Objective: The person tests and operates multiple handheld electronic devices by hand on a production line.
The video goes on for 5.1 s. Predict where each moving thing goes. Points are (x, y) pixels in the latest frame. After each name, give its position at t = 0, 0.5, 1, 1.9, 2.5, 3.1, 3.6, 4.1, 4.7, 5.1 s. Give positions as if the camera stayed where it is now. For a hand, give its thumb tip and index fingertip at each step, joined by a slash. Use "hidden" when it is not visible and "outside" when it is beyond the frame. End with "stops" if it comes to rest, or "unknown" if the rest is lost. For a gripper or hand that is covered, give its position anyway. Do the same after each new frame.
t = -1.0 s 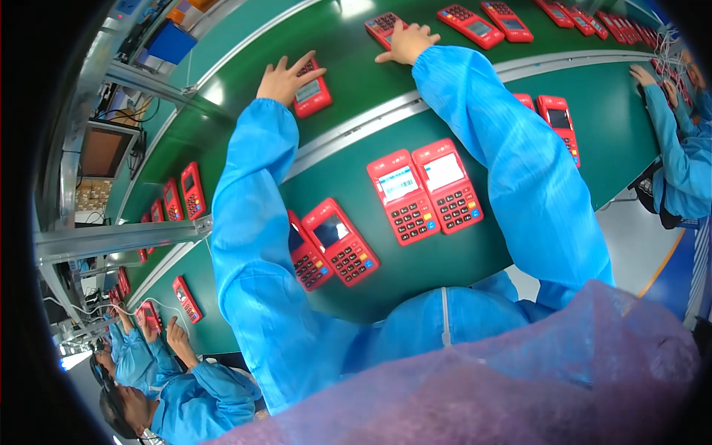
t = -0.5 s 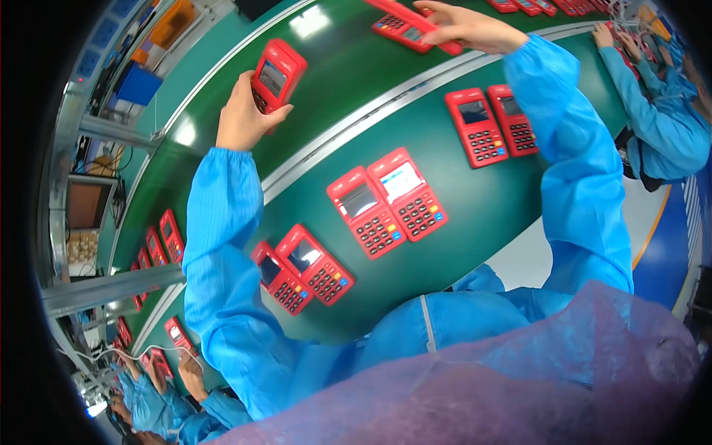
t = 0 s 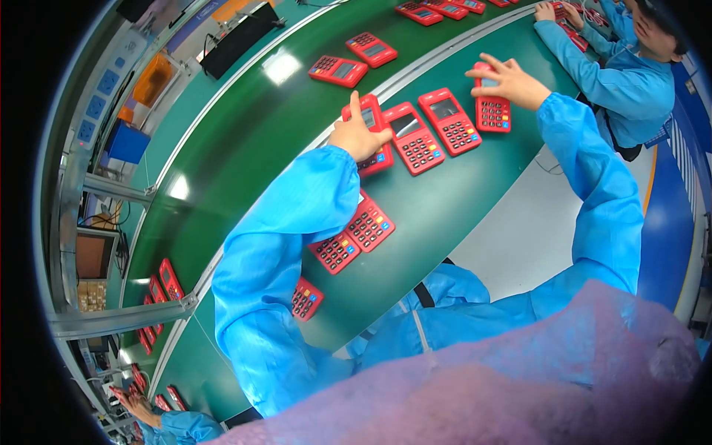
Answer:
red handheld payment terminal: (368, 136) (382, 152) (396, 141) stops
red handheld payment terminal: (492, 98) (481, 113) (477, 100) (475, 90) stops
left hand: (391, 135)/(349, 92) (406, 167)/(364, 118) (408, 153)/(380, 110) (336, 301)/(320, 293) (340, 291)/(327, 268) (343, 288)/(333, 261) (334, 302)/(331, 288) (340, 298)/(335, 282) (333, 293)/(310, 274) (336, 296)/(318, 278)
right hand: (503, 92)/(475, 91) (494, 134)/(490, 86) (474, 137)/(483, 91) (388, 233)/(374, 216) (384, 260)/(355, 223) (383, 264)/(357, 224) (398, 254)/(381, 243) (397, 261)/(374, 254) (367, 256)/(347, 247) (377, 245)/(355, 238)

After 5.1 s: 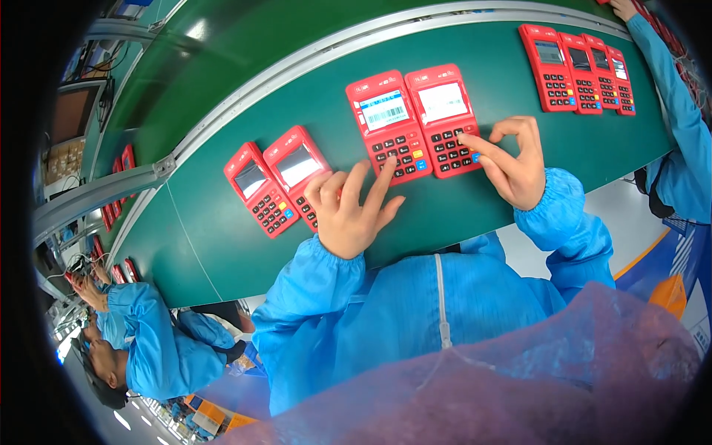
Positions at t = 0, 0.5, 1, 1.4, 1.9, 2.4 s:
left hand: (393, 195)/(386, 164) (397, 191)/(402, 165) (399, 187)/(393, 148) (401, 181)/(394, 145) (385, 204)/(378, 177) (383, 197)/(379, 171)
right hand: (482, 157)/(467, 137) (481, 172)/(470, 152) (485, 159)/(474, 137) (474, 156)/(466, 134) (470, 179)/(456, 161) (462, 179)/(450, 160)

